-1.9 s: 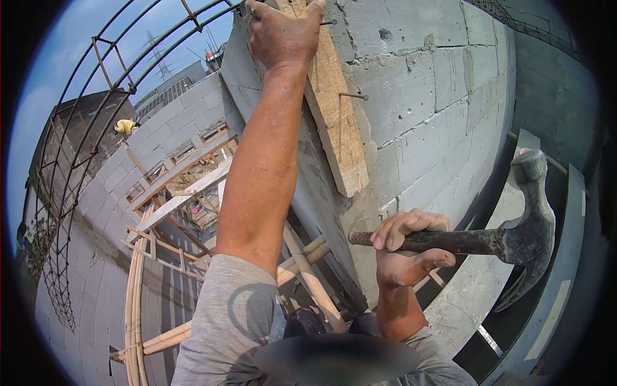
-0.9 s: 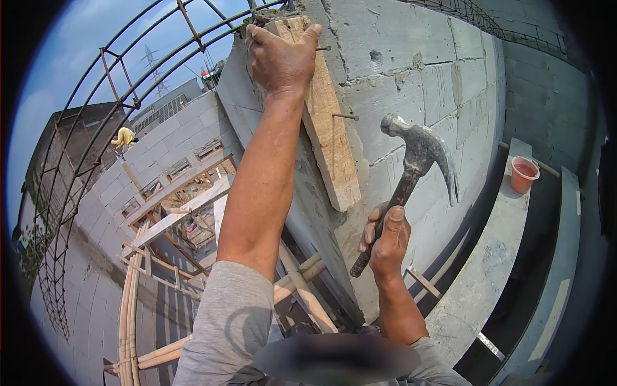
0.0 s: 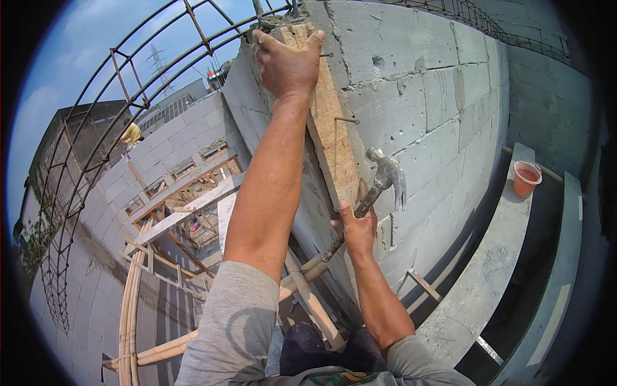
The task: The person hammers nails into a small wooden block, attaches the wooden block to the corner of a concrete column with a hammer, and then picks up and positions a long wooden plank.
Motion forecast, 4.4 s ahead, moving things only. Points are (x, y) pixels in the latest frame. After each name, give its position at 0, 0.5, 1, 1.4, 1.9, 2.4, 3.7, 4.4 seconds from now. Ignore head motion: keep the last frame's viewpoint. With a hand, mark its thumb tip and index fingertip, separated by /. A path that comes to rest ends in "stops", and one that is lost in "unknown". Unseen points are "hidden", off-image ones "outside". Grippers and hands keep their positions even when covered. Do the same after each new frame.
claw hammer: (372, 197) (377, 199) (380, 198) (382, 200) (394, 211) (468, 245) (391, 218) (395, 186)
left hand: (323, 39)/(252, 34) (314, 35)/(277, 20) (312, 36)/(282, 16) (317, 37)/(282, 20) (324, 38)/(283, 21) (321, 38)/(283, 21) (319, 38)/(277, 25) (320, 41)/(278, 26)
right hand: (343, 202)/(360, 185) (347, 197)/(363, 182) (348, 195)/(361, 179) (348, 194)/(362, 179) (368, 207)/(379, 199) (451, 250)/(433, 227) (373, 211)/(374, 207) (398, 192)/(380, 198)

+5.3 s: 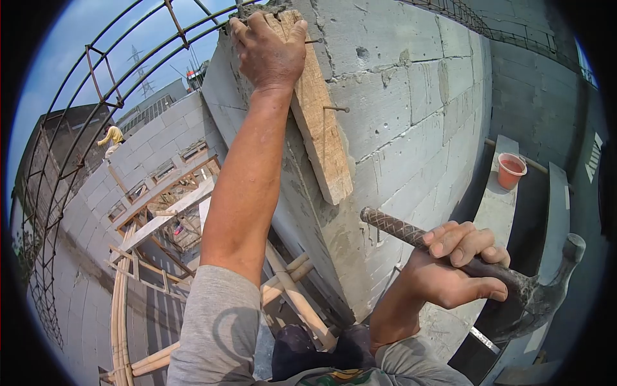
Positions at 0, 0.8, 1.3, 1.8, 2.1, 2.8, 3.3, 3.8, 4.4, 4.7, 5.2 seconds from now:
claw hammer: (482, 267) (418, 184) (418, 228) (428, 181) (529, 304) (372, 170) (406, 185) (533, 298) (532, 279) (459, 176) (383, 159)
right hand: (490, 268)/(455, 227) (420, 189)/(392, 197) (414, 265)/(383, 262) (424, 217)/(388, 227) (523, 311)/(505, 257) (392, 200)/(365, 211) (462, 268)/(423, 233) (522, 309)/(496, 245) (527, 290)/(504, 232) (446, 212)/(406, 211) (378, 199)/(358, 219)

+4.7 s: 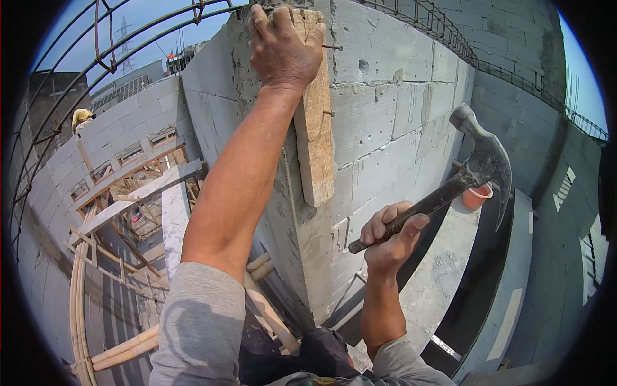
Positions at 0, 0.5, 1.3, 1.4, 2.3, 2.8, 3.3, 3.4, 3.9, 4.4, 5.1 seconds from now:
claw hammer: (446, 193) (375, 170) (453, 208) (495, 265) (374, 165) (430, 175) (411, 136) (362, 113) (412, 144) (484, 235) (362, 108)
right hand: (433, 223)/(393, 220) (368, 206)/(343, 224) (436, 236)/(396, 221) (485, 288)/(456, 239) (361, 193)/(344, 212) (419, 209)/(385, 211) (393, 164)/(359, 171) (364, 146)/(340, 165) (390, 173)/(371, 170) (455, 223)/(416, 184) (360, 136)/(348, 155)

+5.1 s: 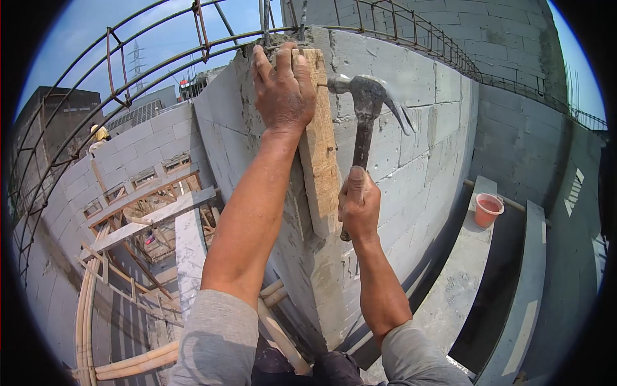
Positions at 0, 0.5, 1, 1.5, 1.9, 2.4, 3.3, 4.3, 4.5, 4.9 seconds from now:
claw hammer: (362, 143) (382, 147) (498, 267) (514, 266) (470, 169) (440, 149) (533, 268) (380, 154) (405, 236) (531, 231)
right hand: (361, 171)/(352, 188) (390, 192)/(372, 195) (470, 258)/(434, 215) (509, 276)/(483, 217) (455, 209)/(412, 195) (431, 184)/(396, 188) (520, 258)/(484, 197) (365, 183)/(362, 198) (382, 247)/(373, 247) (542, 245)/(518, 200)

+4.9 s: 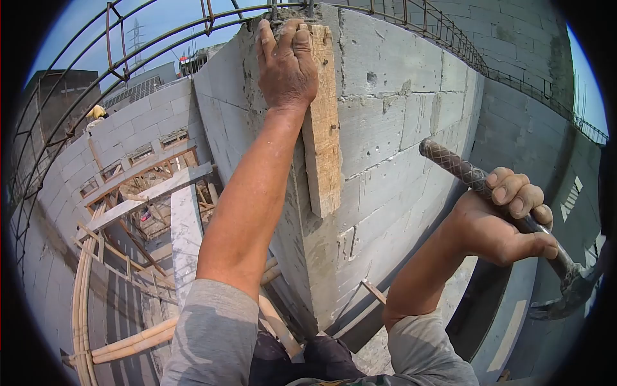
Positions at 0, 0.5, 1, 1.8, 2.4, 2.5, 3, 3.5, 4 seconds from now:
claw hammer: (532, 230) (449, 160) (376, 295) outside outside outside hidden hidden hidden
left hand: (305, 34)/(299, 20) (307, 37)/(299, 22) (311, 40)/(301, 30) (338, 52)/(325, 34) (344, 56)/(328, 33) (342, 55)/(326, 34) (316, 69)/(297, 48) outside outside
right hand: (541, 246)/(522, 197) (413, 143)/(397, 156) (374, 310)/(386, 317) outside outside outside unknown

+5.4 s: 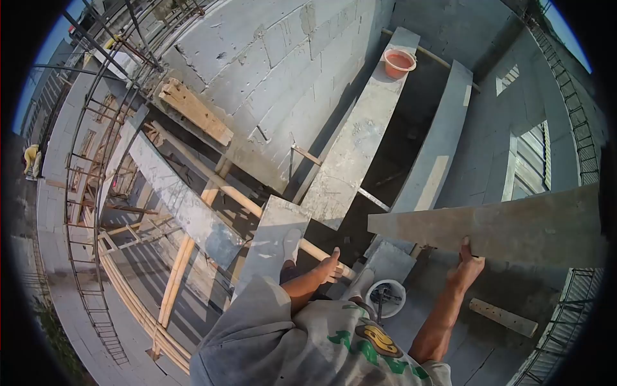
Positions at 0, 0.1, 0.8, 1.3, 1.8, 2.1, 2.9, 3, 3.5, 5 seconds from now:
long wooden plank: (492, 232) (484, 231) (424, 245) (417, 218) (421, 171) (426, 149) (395, 171) (401, 217) (449, 281) (384, 167)
left hand: (338, 247)/(338, 263) (341, 243)/(346, 261) (315, 219)/(329, 219) (305, 188)/(318, 180) (286, 143)/(301, 131) (280, 128)/(301, 114) (246, 166)/(264, 144) (245, 176)/(266, 153) (235, 171)/(248, 150) (281, 163)/(284, 147)
right hand: (466, 239)/(472, 233) (468, 243)/(475, 233) (490, 294)/(485, 275) (508, 345)/(515, 314) (515, 352)/(525, 318) (526, 352)/(534, 317) (506, 361)/(510, 330) (500, 365)/(501, 333) (479, 358)/(476, 325) (496, 310)/(490, 290)

